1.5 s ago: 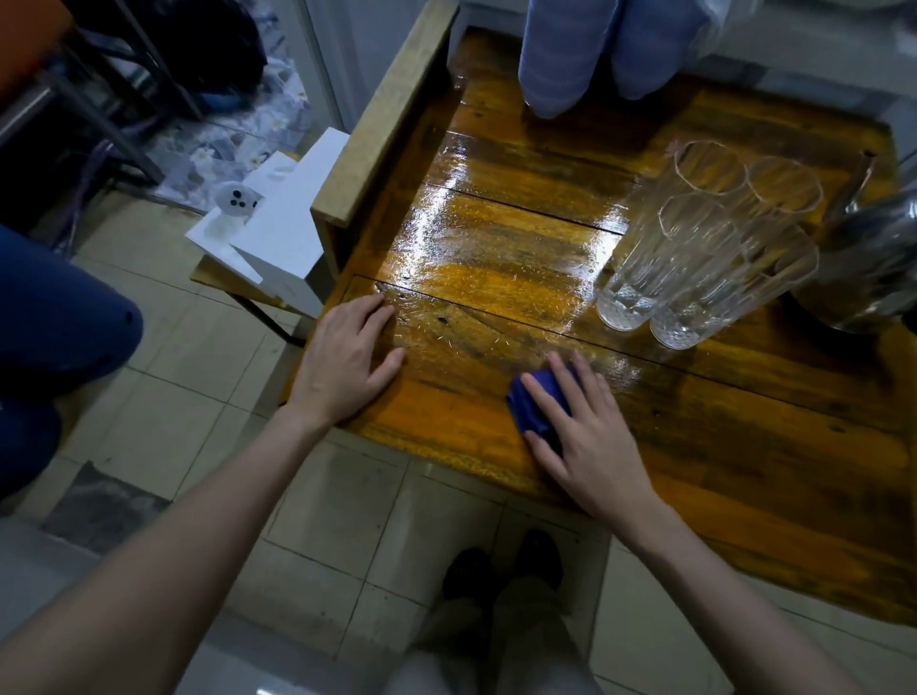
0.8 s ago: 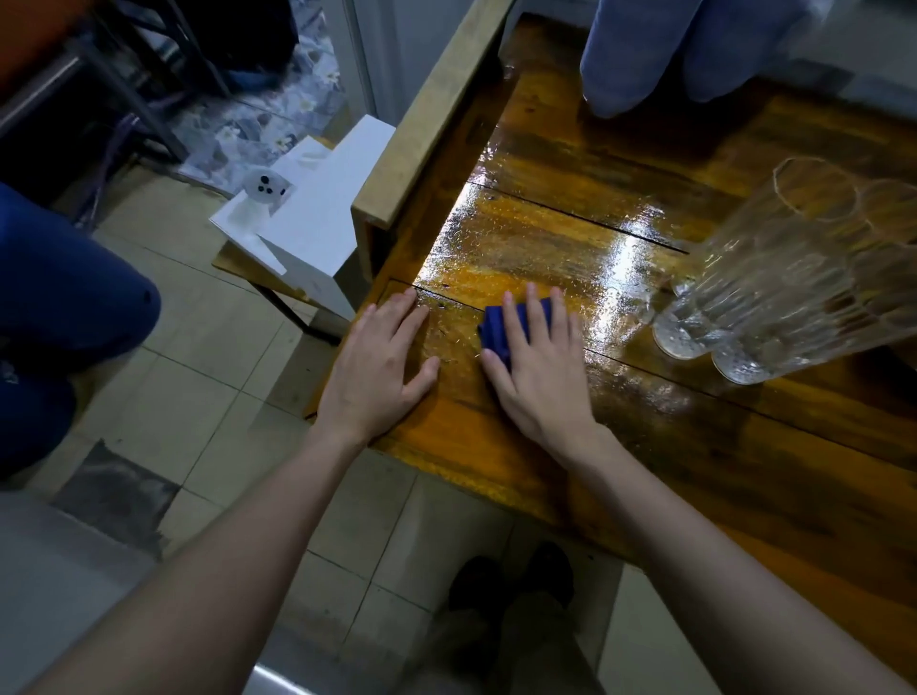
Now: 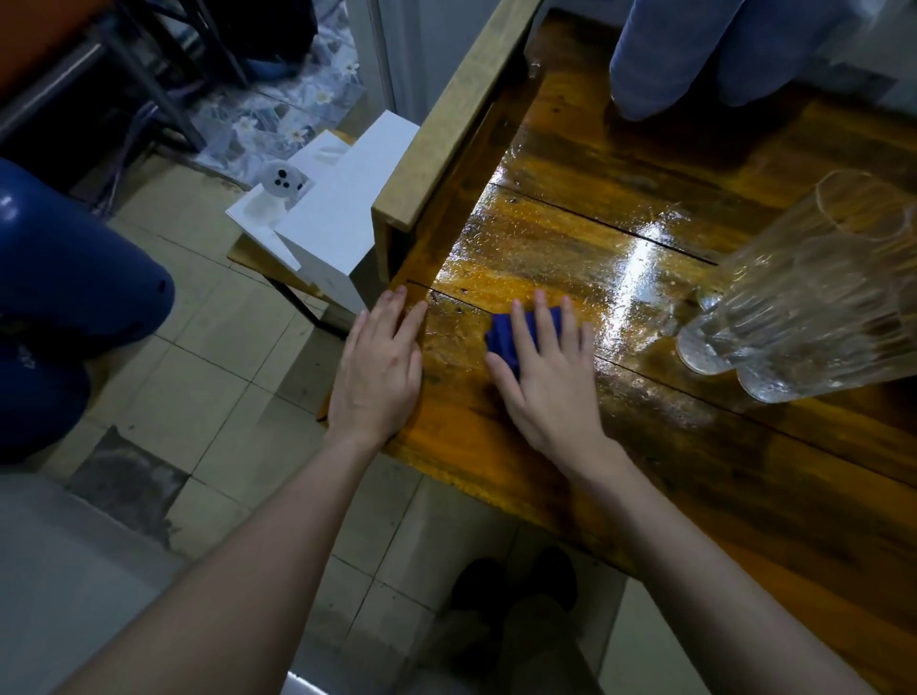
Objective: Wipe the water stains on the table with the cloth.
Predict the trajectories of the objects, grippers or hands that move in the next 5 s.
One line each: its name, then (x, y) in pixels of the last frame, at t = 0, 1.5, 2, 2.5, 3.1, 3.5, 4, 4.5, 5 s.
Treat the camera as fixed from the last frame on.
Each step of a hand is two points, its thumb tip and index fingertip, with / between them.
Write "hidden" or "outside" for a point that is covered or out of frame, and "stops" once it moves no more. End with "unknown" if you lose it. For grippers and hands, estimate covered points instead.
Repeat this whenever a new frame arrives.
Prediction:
folded blue cloth: (524, 340) (540, 453) (586, 379) (653, 495) (803, 457) (830, 568) (861, 503) (914, 609) (817, 486)
left hand: (413, 338)/(416, 299) (414, 339)/(419, 299) (416, 337)/(418, 299) (423, 344)/(414, 307) (566, 384)/(540, 336) stops
right hand: (487, 350)/(513, 301) (523, 477)/(542, 415) (553, 387)/(577, 342) (634, 517)/(659, 456) (773, 453)/(807, 418) (801, 576)/(834, 522) (811, 492)/(863, 463) (879, 616)/(914, 563) (773, 485)/(815, 450)

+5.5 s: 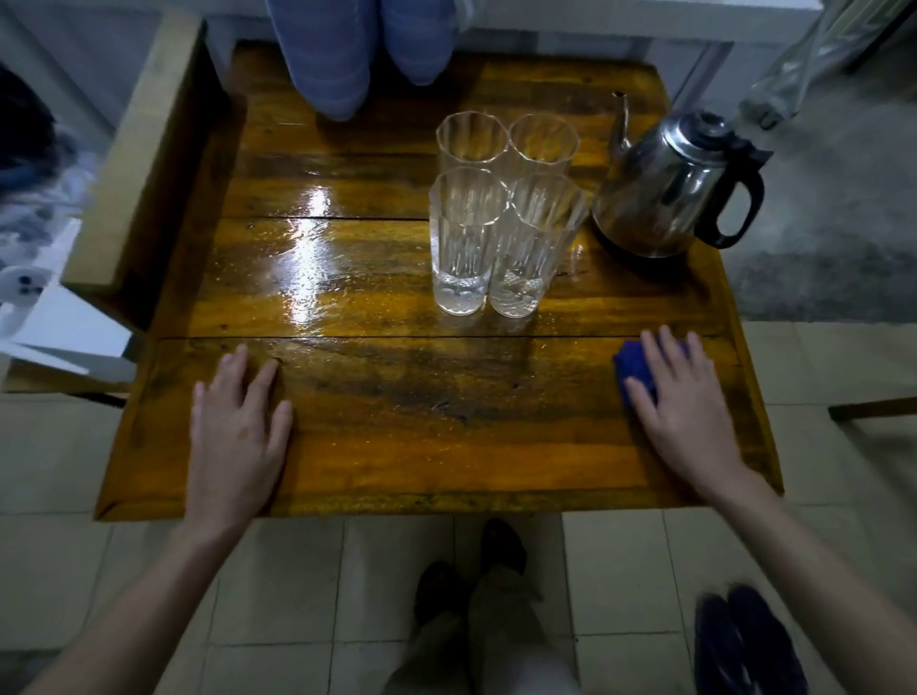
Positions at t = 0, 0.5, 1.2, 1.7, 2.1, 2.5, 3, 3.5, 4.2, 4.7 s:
folded blue cloth: (653, 373) (534, 398) (326, 371) (326, 283) (362, 423) (331, 333) (306, 436) (224, 363) (381, 347) (335, 448)
left hand: (287, 399)/(267, 358) (256, 401)/(231, 361) (246, 399)/(230, 359) (231, 401)/(225, 358) (228, 402)/(223, 359) (199, 403)/(191, 364) (174, 420)/(153, 383) (163, 421)/(151, 387) (168, 424)/(156, 386) (185, 422)/(172, 386)
right hand: (634, 377)/(651, 336) (509, 425)/(521, 373) (309, 399)/(311, 342) (301, 307)/(312, 260) (357, 449)/(349, 390) (301, 357)/(310, 303) (298, 465)/(288, 403) (199, 398)/(202, 341) (356, 366)/(371, 313) (328, 480)/(325, 415)

